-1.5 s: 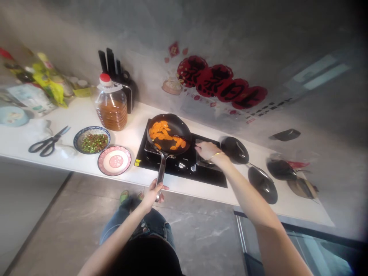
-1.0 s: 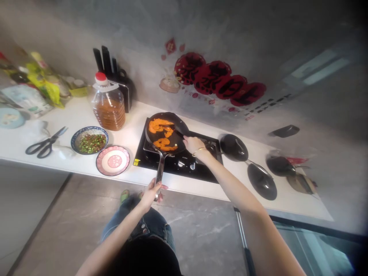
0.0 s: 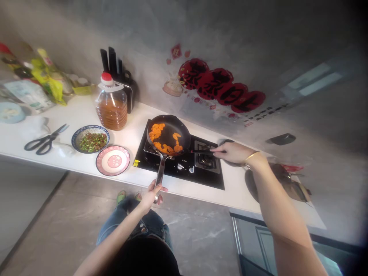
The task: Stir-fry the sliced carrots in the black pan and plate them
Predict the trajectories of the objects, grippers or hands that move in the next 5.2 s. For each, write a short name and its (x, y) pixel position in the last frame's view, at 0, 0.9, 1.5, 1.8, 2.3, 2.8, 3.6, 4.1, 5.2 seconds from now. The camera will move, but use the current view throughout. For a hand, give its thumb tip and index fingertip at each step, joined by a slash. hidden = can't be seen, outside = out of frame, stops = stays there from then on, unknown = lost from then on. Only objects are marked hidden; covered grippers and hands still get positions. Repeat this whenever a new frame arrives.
black spatula: (183, 145) (186, 154) (195, 148) (182, 138) (192, 152) (179, 136) (185, 138) (175, 138) (128, 115)
white seasoning bag: (30, 96) (30, 96) (30, 96) (30, 96) (30, 96) (30, 96) (30, 96) (30, 96) (20, 89)
sliced carrots: (165, 136) (167, 139) (163, 136) (161, 134) (165, 139) (163, 135) (166, 134) (166, 136) (146, 123)
left hand: (163, 182)/(161, 183) (164, 182)/(161, 184) (163, 182)/(161, 184) (164, 182)/(161, 183) (164, 182)/(161, 184) (164, 183)/(161, 184) (164, 183)/(161, 183) (166, 178)/(164, 178) (38, 101)/(34, 102)

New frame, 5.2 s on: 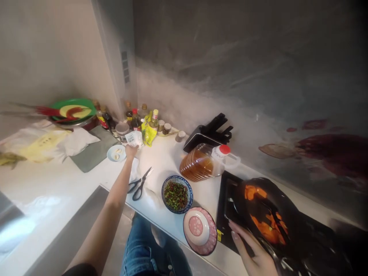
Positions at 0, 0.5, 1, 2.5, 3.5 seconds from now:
black spatula: (280, 227) (280, 227) (299, 247) outside outside
white seasoning bag: (134, 140) (143, 142) (224, 213) (311, 212) (290, 197)
left hand: (137, 145)/(133, 145) (135, 148)/(136, 152) (203, 209)/(199, 209) (315, 215)/(291, 203) (308, 207)/(284, 197)
right hand: (232, 233)/(226, 222) (228, 238)/(221, 226) outside/(312, 271) outside outside

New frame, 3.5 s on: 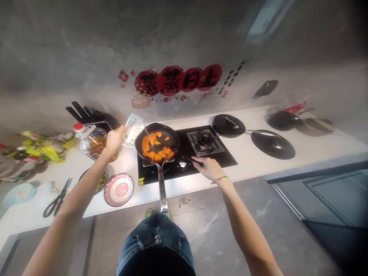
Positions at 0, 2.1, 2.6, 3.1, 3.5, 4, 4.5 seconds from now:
black spatula: (181, 153) (161, 149) (151, 156) (162, 145) (174, 146) (172, 151) (170, 147)
white seasoning bag: (133, 129) (47, 170) (41, 170) (33, 170) stops
left hand: (127, 129)/(125, 132) (34, 177)/(40, 175) unknown
right hand: (195, 163)/(191, 158) (161, 151)/(165, 146) (160, 162)/(161, 159) (168, 150)/(170, 146) (185, 148)/(183, 144) (183, 153)/(180, 150) (179, 149)/(177, 147)

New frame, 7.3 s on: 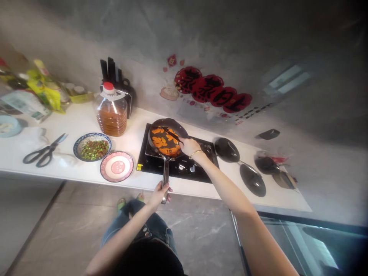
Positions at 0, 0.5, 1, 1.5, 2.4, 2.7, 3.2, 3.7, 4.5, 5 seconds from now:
black spatula: (174, 136) (183, 141) (186, 143) (194, 151) (197, 157) (189, 141) (178, 142) (193, 156) (184, 153) (182, 145)
sliced carrots: (166, 142) (167, 143) (167, 142) (171, 145) (175, 145) (169, 140) (167, 140) (171, 143) (168, 139) (166, 138)
right hand: (180, 143)/(179, 139) (191, 148)/(188, 145) (194, 150)/(192, 148) (203, 157)/(199, 153) (213, 160)/(206, 157) (199, 149)/(196, 146) (185, 151)/(182, 144) (211, 160)/(205, 156) (198, 158)/(192, 152) unknown

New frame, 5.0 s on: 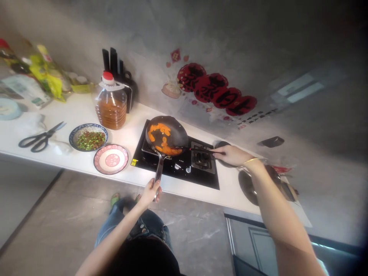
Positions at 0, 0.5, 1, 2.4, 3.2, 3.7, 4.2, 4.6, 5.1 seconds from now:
black spatula: (178, 143) (177, 136) (186, 158) (173, 144) (177, 141) (172, 140) (172, 136) (173, 133) (180, 155)
left hand: (162, 179)/(158, 184) (159, 179)/(158, 184) (155, 189)/(155, 189) (142, 186)/(144, 184) (143, 189)/(145, 186) (145, 191)/(146, 188) (144, 191)/(145, 188) (151, 188)/(151, 186) (163, 177)/(161, 180)

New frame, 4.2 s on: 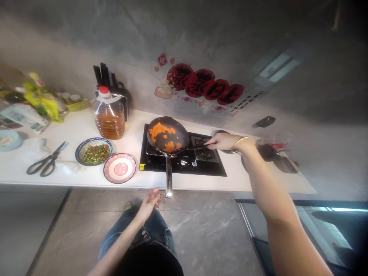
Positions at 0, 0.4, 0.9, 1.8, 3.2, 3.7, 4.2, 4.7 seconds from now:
black spatula: (175, 135) (174, 132) (186, 151) (188, 141) (187, 142) (192, 147) (183, 138) (178, 140)
sliced carrots: (164, 135) (163, 133) (167, 137) stops
left hand: (160, 192)/(159, 189) (165, 187)/(164, 186) (175, 175)/(173, 178) (175, 176)/(174, 179) (156, 182)/(147, 179) (155, 184)/(151, 182) (173, 176)/(172, 180) (175, 177)/(171, 180)

